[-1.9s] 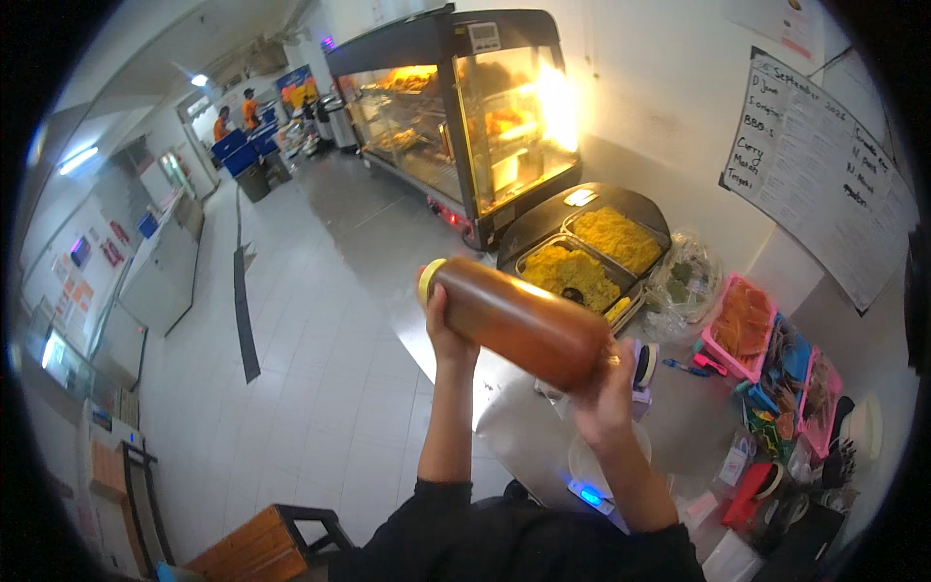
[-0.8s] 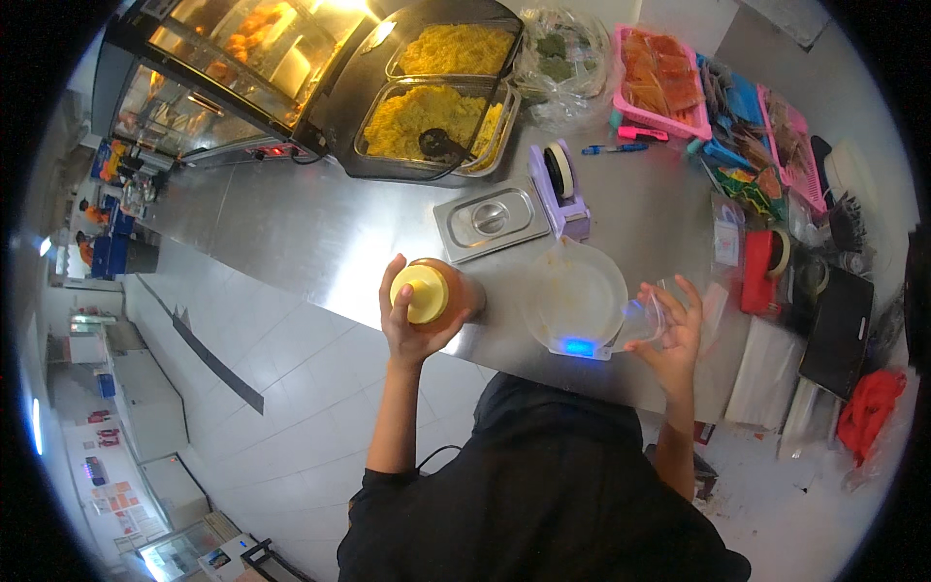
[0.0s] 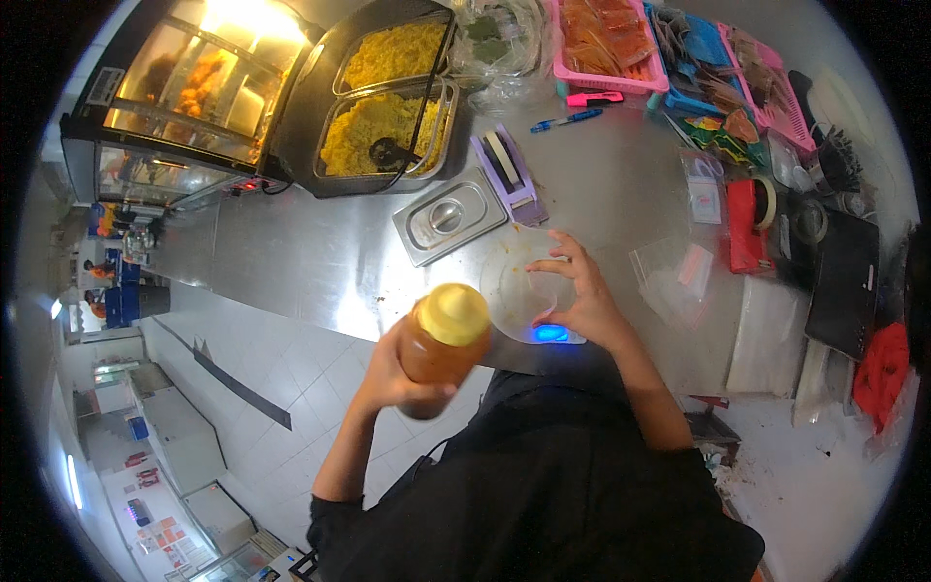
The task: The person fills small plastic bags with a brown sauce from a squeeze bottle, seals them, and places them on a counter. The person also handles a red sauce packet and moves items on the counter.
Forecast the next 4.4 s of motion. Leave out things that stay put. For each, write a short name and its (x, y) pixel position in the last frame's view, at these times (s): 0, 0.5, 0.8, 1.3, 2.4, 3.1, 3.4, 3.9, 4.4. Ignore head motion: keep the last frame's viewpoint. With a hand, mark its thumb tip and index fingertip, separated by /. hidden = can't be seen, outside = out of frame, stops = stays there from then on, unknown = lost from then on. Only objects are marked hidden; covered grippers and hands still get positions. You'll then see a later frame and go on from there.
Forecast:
sauce squeeze bottle with yellow cap: (439, 352) (422, 328) (404, 306) (396, 305) (396, 305) (430, 325) (462, 389) stops
small clear zip bag: (544, 295) (531, 296) (521, 306) (506, 316) (514, 317) (533, 301) (534, 309) (530, 316) (532, 316)
left hand: (451, 389)/(431, 314) (445, 354)/(391, 317) (430, 317)/(365, 313) (511, 323)/(469, 279) (515, 325)/(469, 252) (438, 355)/(423, 300) (469, 407)/(464, 366) (477, 407)/(469, 380) (476, 406)/(469, 380)
right hand: (541, 323)/(545, 251) (526, 319)/(546, 295) (527, 317)/(544, 296) (514, 331)/(532, 302) (522, 341)/(508, 286) (537, 325)/(539, 274) (536, 339)/(525, 284) (533, 347)/(511, 283) (534, 342)/(518, 280)

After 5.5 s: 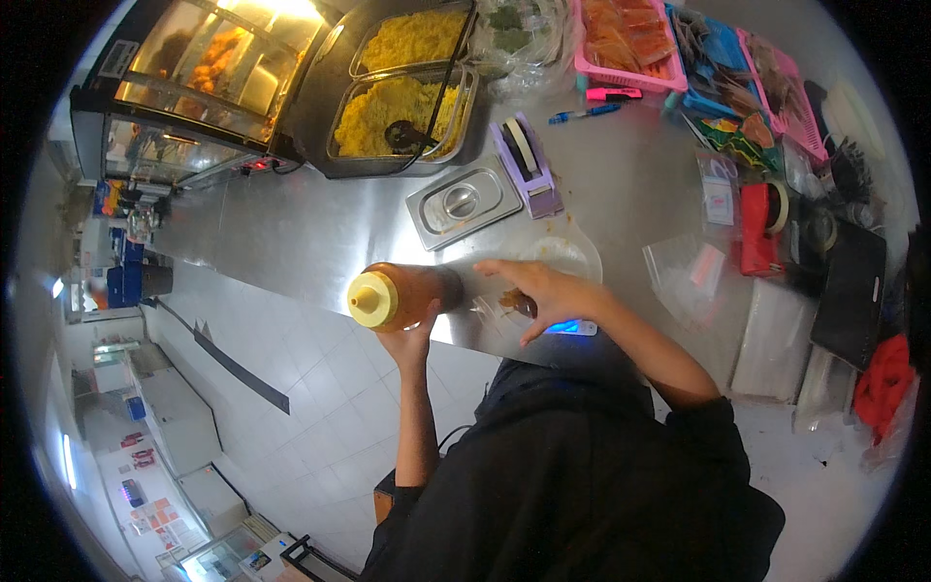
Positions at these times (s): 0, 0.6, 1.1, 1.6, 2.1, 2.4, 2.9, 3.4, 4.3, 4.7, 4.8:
sauce squeeze bottle with yellow cap: (403, 295) (405, 293) (405, 293) (405, 293) (405, 293) (405, 293) (405, 293) (405, 293) (456, 333) (468, 375) (469, 373)
small clear zip bag: (508, 304) (520, 280) (582, 250) (634, 214) (626, 199) stops
small clear zip bag: hidden hidden hidden (697, 268) (681, 262) (611, 289) (562, 290) (534, 300) (535, 287) (533, 312) (533, 311)
left hand: (437, 305)/(386, 287) (511, 289)/(478, 271) (593, 253)/(560, 233) (660, 249)/(665, 230) (681, 286)/(674, 260) (618, 298)/(606, 290) (558, 300)/(547, 304) (535, 303)/(535, 287) (452, 364)/(452, 316) (474, 394)/(468, 372) (476, 393)/(470, 371)
right hand: (525, 335)/(483, 265) (531, 277)/(528, 245) (612, 249)/(617, 247) (700, 263)/(713, 253) (693, 265)/(702, 244) (622, 296)/(625, 278) (569, 301)/(556, 281) (545, 309)/(536, 274) (541, 310)/(527, 269) (535, 327)/(505, 290) (535, 327)/(505, 290)

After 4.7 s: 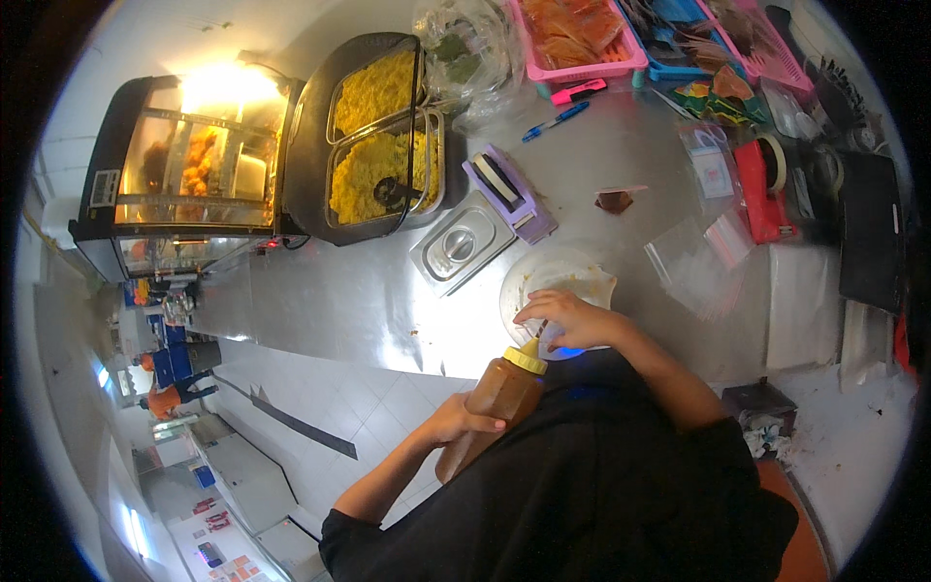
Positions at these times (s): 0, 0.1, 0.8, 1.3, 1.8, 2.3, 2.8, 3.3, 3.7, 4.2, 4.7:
sauce squeeze bottle with yellow cap: (493, 410) (494, 408) (496, 404) (459, 371) (433, 340) (450, 361) (478, 427) (449, 383) (427, 336) stops
small clear zip bag: (548, 336) (549, 334) (548, 334) (526, 335) (516, 337) (526, 326) (522, 347) (519, 333) (511, 339) (536, 296) (613, 282)
left hand: (503, 426)/(499, 403) (505, 425)/(501, 403) (505, 423)/(500, 400) (486, 395)/(454, 356) (474, 349)/(428, 333) (468, 386)/(439, 336) (486, 436)/(486, 418) (468, 401)/(447, 367) (467, 345)/(399, 348) (529, 315)/(483, 295) (608, 286)/(560, 256)
right hand: (554, 349)/(517, 322) (554, 349)/(517, 320) (552, 341)/(521, 317) (540, 364)/(501, 317) (547, 359)/(489, 312) (532, 348)/(500, 297) (531, 356)/(486, 314) (547, 346)/(502, 293) (534, 356)/(483, 312) (538, 315)/(540, 272) (638, 263)/(644, 261)

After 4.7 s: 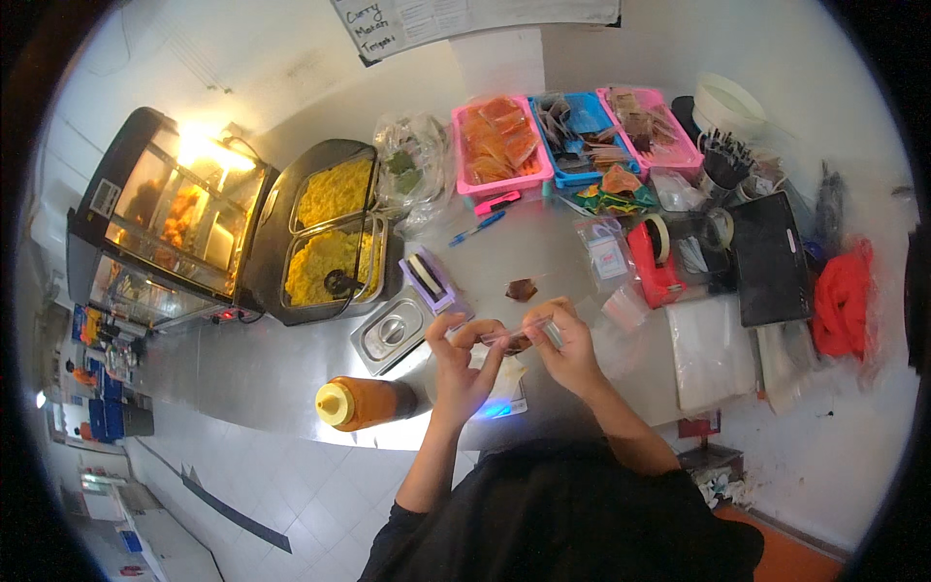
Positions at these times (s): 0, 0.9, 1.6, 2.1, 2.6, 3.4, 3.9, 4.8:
sauce squeeze bottle with yellow cap: (364, 402) (364, 402) (364, 402) (364, 402) (364, 402) (364, 402) (364, 402) (415, 473)
small clear zip bag: (509, 340) (528, 304) stops
small clear zip bag: hidden (588, 320) (486, 377) (454, 380) (465, 373) (459, 358) (457, 402) (465, 399)
left hand: (505, 343)/(464, 319) (550, 346)/(538, 316) (481, 377)/(450, 351) (450, 377)/(457, 376) (464, 371)/(463, 363) (457, 366)/(451, 356) (443, 403)/(425, 401) (436, 478)/(428, 456)
right hand: (528, 324)/(534, 322) (594, 310)/(588, 316) (485, 381)/(487, 366) (460, 383)/(448, 370) (472, 381)/(455, 365) (476, 354)/(462, 344) (482, 382)/(453, 341) (477, 415)/(440, 379)

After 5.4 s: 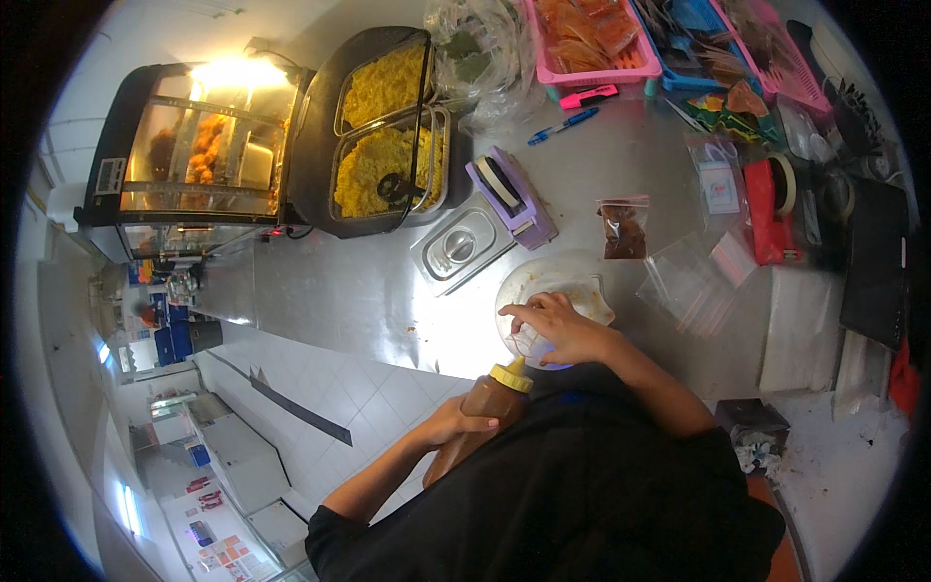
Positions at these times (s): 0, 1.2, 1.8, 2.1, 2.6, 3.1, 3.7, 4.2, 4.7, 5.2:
sauce squeeze bottle with yellow cap: (479, 422) (428, 348) (419, 341) stops
small clear zip bag: (529, 345) (518, 348) (531, 324) (551, 314) (583, 284) (613, 219) (626, 226) stops
small clear zip bag: hidden hidden hidden hidden hidden (673, 279) (620, 274) (528, 324) (538, 308) (525, 323)
left hand: (498, 424)/(496, 401) (458, 355)/(408, 336) (508, 339)/(485, 337) (531, 326)/(504, 314) (573, 283)/(533, 266) (609, 216)/(604, 197) (600, 286)/(583, 243) (536, 325)/(508, 317) (537, 317)/(535, 309) (528, 318)/(516, 302)
right hand: (546, 361)/(505, 313) (532, 373)/(489, 315) (554, 330)/(544, 288) (563, 303)/(566, 295) (595, 271)/(603, 267) (666, 259)/(675, 246) (647, 239)/(642, 233) (539, 314)/(536, 296) (549, 309)/(525, 298) (532, 336)/(515, 306)

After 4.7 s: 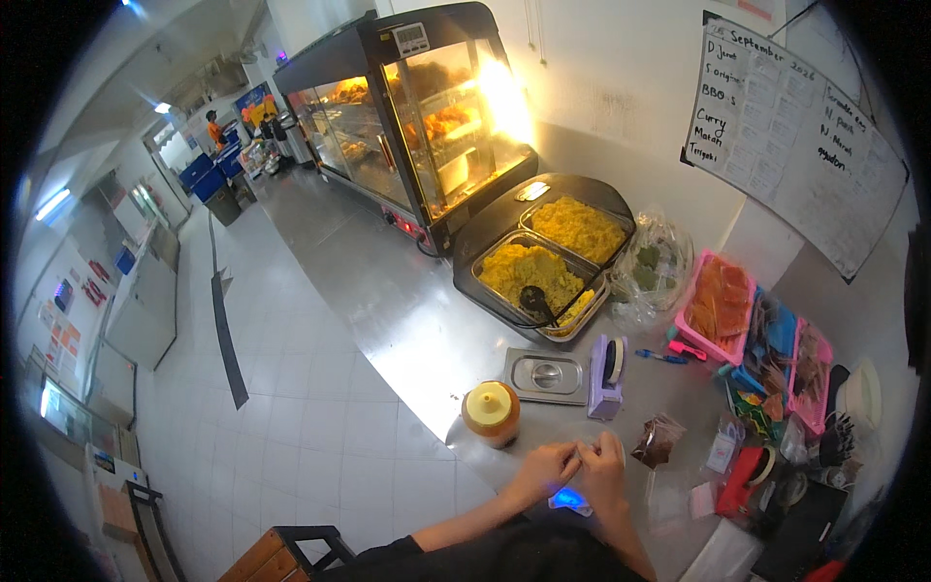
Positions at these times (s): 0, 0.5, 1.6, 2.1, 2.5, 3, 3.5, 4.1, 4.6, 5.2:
sauce squeeze bottle with yellow cap: (492, 413) (492, 413) (486, 499) (490, 500) (496, 498) (499, 499) (508, 441) (517, 416) stops
small clear zip bag: (580, 453) (576, 455) (550, 476) (541, 477) (542, 474) (545, 478) (539, 469) (542, 466) (612, 466) (639, 470)
left hand: (579, 457)/(576, 453) (573, 454)/(579, 438) (483, 519)/(480, 502) (480, 517)/(474, 504) (485, 516)/(480, 500) (485, 516)/(482, 497) (498, 469)/(484, 418) (530, 471)/(512, 454) (596, 464)/(578, 437) (642, 471)/(643, 445)
right hand: (585, 458)/(578, 440) (575, 466)/(587, 439) (545, 491)/(543, 459) (542, 498)/(534, 462) (541, 496)/(533, 463) (541, 496)/(536, 461) (536, 494)/(544, 441) (573, 485)/(590, 449) (625, 465)/(626, 462) (645, 472)/(646, 466)

